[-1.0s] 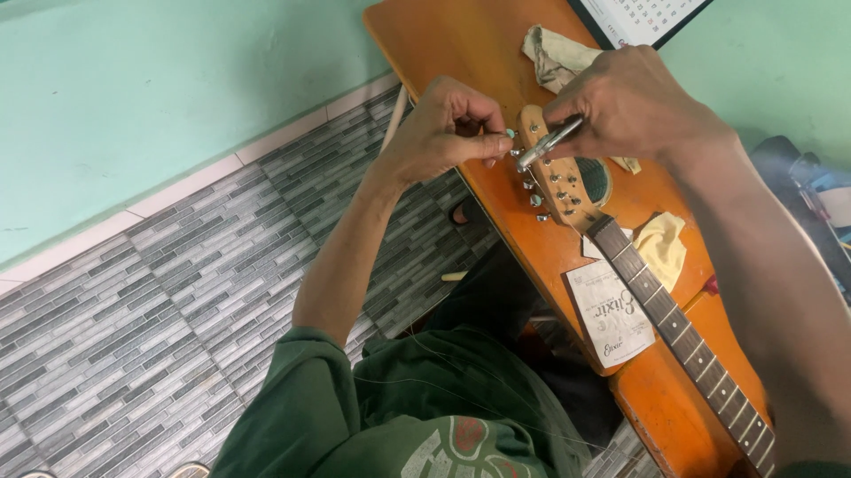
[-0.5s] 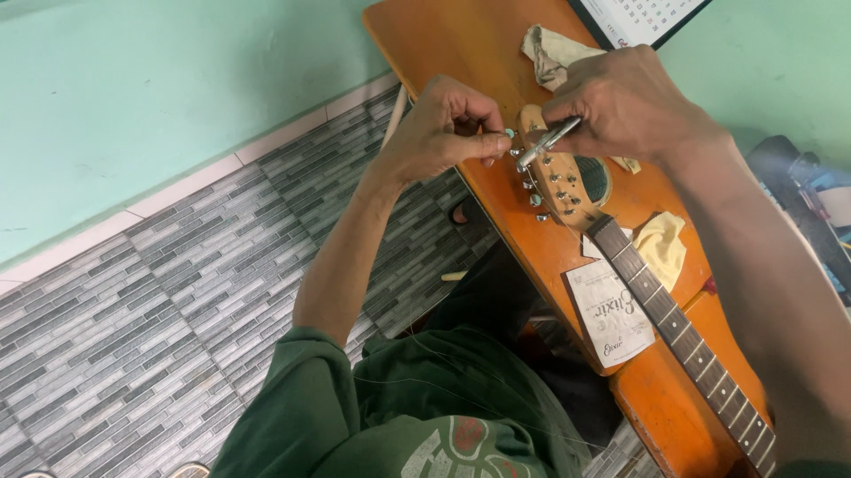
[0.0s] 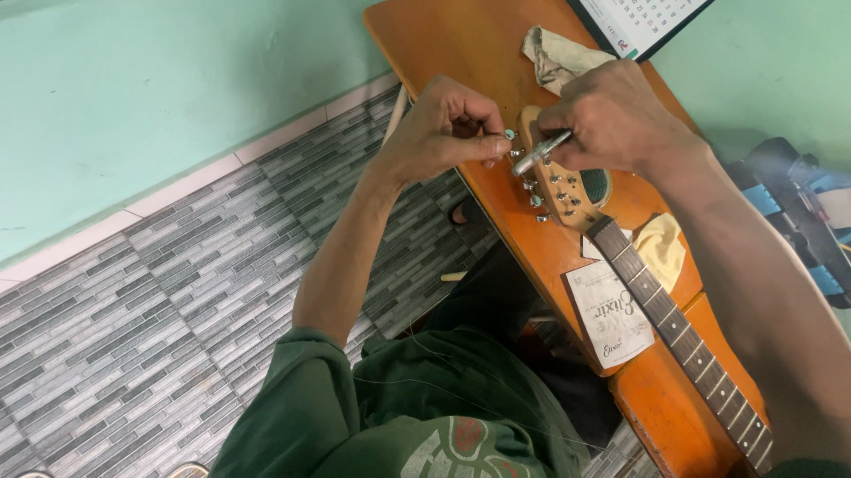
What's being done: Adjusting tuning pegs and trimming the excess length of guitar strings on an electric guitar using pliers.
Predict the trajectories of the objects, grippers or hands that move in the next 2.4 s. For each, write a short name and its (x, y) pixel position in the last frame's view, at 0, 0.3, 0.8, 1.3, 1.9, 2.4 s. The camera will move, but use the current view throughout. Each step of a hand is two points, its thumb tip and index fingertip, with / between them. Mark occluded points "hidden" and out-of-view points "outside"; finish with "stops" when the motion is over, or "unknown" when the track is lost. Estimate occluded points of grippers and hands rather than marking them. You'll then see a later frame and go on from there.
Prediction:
metal pliers: (544, 150) (565, 130) (584, 145) (724, 193) (674, 237) (686, 237)
left hand: (512, 147)/(501, 164) (514, 142)/(502, 157) (508, 133)/(502, 152) (441, 188)/(453, 199) (440, 180)/(434, 201) (392, 242)/(390, 249)
right hand: (564, 146)/(566, 144) (553, 140)/(562, 125) (543, 172)/(546, 158) (721, 211)/(707, 226) (663, 253)/(685, 238) (688, 250)/(700, 232)

